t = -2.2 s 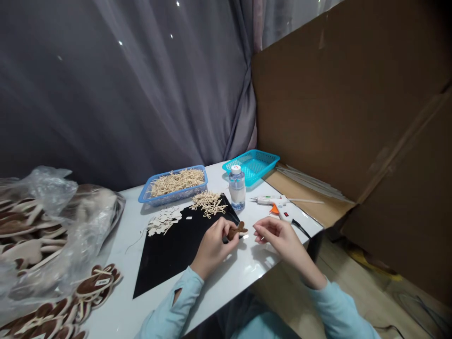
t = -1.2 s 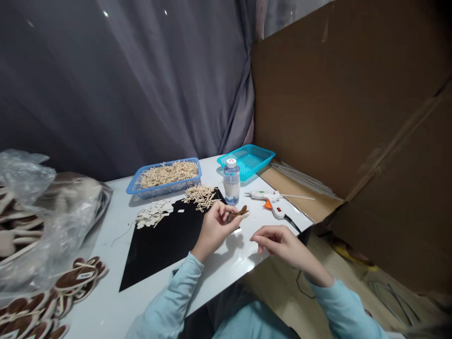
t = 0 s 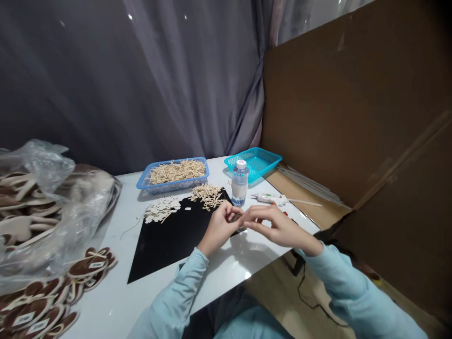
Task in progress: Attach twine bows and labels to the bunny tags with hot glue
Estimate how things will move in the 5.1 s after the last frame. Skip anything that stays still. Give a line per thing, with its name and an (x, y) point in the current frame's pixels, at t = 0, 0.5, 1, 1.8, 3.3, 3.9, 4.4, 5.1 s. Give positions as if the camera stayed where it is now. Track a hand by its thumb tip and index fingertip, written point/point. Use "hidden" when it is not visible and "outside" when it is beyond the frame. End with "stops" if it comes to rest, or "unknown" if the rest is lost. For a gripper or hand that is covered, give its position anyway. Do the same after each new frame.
brown plush bunny tag: (239, 221) (241, 213) (236, 213) (243, 214) (239, 209) (240, 211) (235, 208) (233, 214)
left hand: (246, 218)/(228, 216) (246, 213)/(227, 213) (246, 217)/(227, 216) (244, 214)/(230, 216) (240, 211)/(226, 212) (244, 216)/(229, 213) (237, 213)/(222, 212) (237, 222)/(227, 217)
right hand: (245, 226)/(241, 234) (249, 209)/(252, 213) (238, 212)/(241, 219) (255, 212)/(253, 218) (243, 211)/(247, 214) (243, 212)/(245, 215) (235, 206)/(238, 211) (238, 211)/(239, 218)

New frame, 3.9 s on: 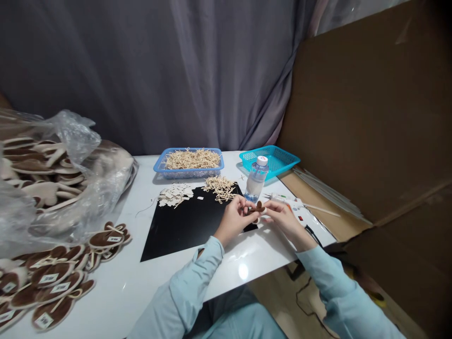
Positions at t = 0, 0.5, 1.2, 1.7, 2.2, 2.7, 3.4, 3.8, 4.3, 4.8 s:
brown plush bunny tag: (256, 208) (251, 205) (248, 210) (253, 211) (254, 209) (251, 207) (251, 210) (250, 210) (242, 198) (236, 195)
left hand: (260, 214)/(245, 208) (252, 210)/(238, 206) (251, 219)/(242, 212) (258, 212)/(240, 208) (257, 209)/(242, 208) (255, 206)/(241, 206) (255, 208)/(242, 205) (253, 210)/(244, 206) (245, 198)/(243, 191) (238, 195)/(232, 194)
right hand: (259, 210)/(260, 213) (252, 202)/(253, 208) (253, 208)/(253, 216) (258, 217)/(255, 219) (262, 220)/(256, 224) (264, 215)/(257, 215) (256, 201)/(253, 202) (252, 190)/(245, 198) (255, 187)/(256, 195) (260, 181)/(265, 197)

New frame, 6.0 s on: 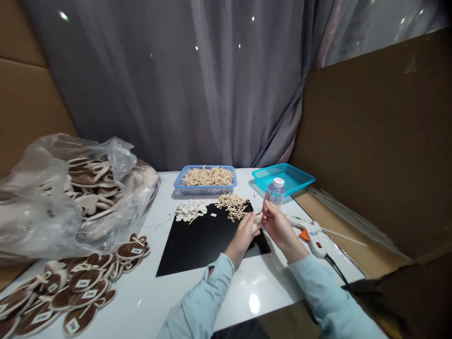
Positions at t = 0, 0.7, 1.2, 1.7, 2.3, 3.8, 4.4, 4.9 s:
brown plush bunny tag: (257, 221) (253, 221) (258, 224) (257, 226) (251, 219) outside outside outside
left hand: (259, 212)/(259, 218) (254, 207)/(255, 217) (261, 219)/(258, 228) (258, 212)/(257, 225) (253, 207)/(251, 217) (294, 331)/outside outside outside
right hand: (265, 200)/(267, 211) (265, 198)/(275, 214) (257, 199)/(267, 217) (260, 201)/(269, 217) (260, 207)/(270, 222) outside outside outside

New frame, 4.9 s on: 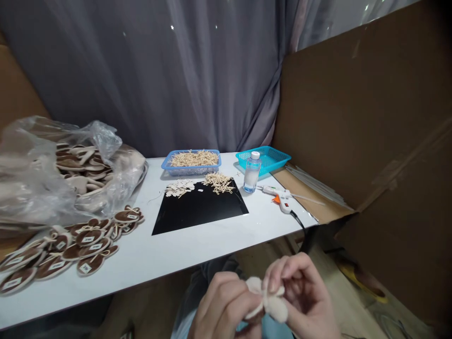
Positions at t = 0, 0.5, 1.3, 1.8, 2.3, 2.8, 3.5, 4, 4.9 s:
brown plush bunny tag: (263, 299) (241, 283) (237, 246) (209, 215) (208, 214) (209, 214) (216, 218) (209, 214) (210, 214)
white hot glue gun with orange trigger: (280, 196) (280, 196) (280, 196) (280, 194) (313, 193) (274, 205) (283, 208) (251, 231) (249, 233)
left hand: (247, 296)/(262, 308) (242, 282)/(235, 279) (237, 248)/(233, 245) (210, 217)/(209, 214) (207, 219)/(205, 216) (208, 218)/(206, 216) (214, 224)/(211, 220) (210, 219)/(205, 220) (211, 220)/(207, 221)
right hand: (277, 294)/(286, 282) (299, 265)/(299, 253) (254, 246)/(256, 236) (278, 200)/(287, 209) (302, 206)/(303, 214) (282, 211)/(278, 211) (287, 219)/(281, 220) (242, 243)/(239, 248) (238, 244)/(238, 248)

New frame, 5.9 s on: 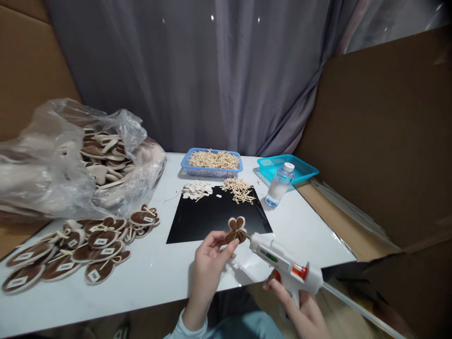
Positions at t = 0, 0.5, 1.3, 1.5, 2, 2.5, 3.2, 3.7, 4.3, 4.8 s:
brown plush bunny tag: (236, 232) (235, 231) (234, 227) (235, 227) (235, 228) (235, 227) (235, 227) (235, 227) (233, 227) (228, 227)
white hot glue gun with orange trigger: (286, 266) (290, 261) (334, 257) (299, 270) (284, 272) (284, 272) (287, 271) (287, 271) (316, 256) (314, 226)
left hand: (237, 239)/(230, 237) (236, 238)/(232, 234) (231, 235)/(229, 232) (231, 235)/(229, 232) (231, 235)/(228, 231) (230, 236)/(228, 232) (231, 235)/(228, 232) (231, 236)/(227, 233) (229, 234)/(225, 231) (222, 231)/(219, 230)
right hand: (274, 279)/(270, 276) (280, 279)/(268, 276) (313, 263)/(304, 260) (286, 284)/(279, 283) (271, 292)/(264, 288) (272, 291)/(267, 279) (275, 286)/(270, 280) (273, 289)/(268, 277) (304, 264)/(289, 265) (312, 227)/(306, 238)

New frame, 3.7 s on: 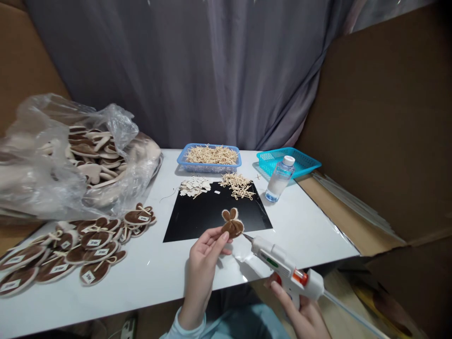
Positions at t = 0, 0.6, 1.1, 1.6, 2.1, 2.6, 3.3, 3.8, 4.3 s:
brown plush bunny tag: (232, 224) (231, 224) (225, 224) (223, 225) (218, 225) (197, 224) (199, 224) (202, 223) (203, 223)
white hot glue gun with orange trigger: (287, 268) (317, 254) (315, 221) stops
small twine bow: hidden hidden hidden hidden hidden hidden (233, 189) (214, 196) (230, 200)
left hand: (228, 234)/(224, 230) (226, 232)/(223, 229) (219, 229)/(216, 228) (216, 231)/(215, 229) (211, 232)/(209, 228) (187, 232)/(189, 229) (190, 233)/(190, 231) (194, 231)/(194, 228) (195, 231)/(195, 228)
right hand: (273, 286)/(268, 273) (304, 263)/(289, 263) (313, 222)/(307, 234) (314, 226)/(323, 226) (235, 202)/(234, 201) (200, 193)/(202, 190) (229, 184)/(231, 181) (220, 193)/(223, 190) (243, 192)/(239, 197)

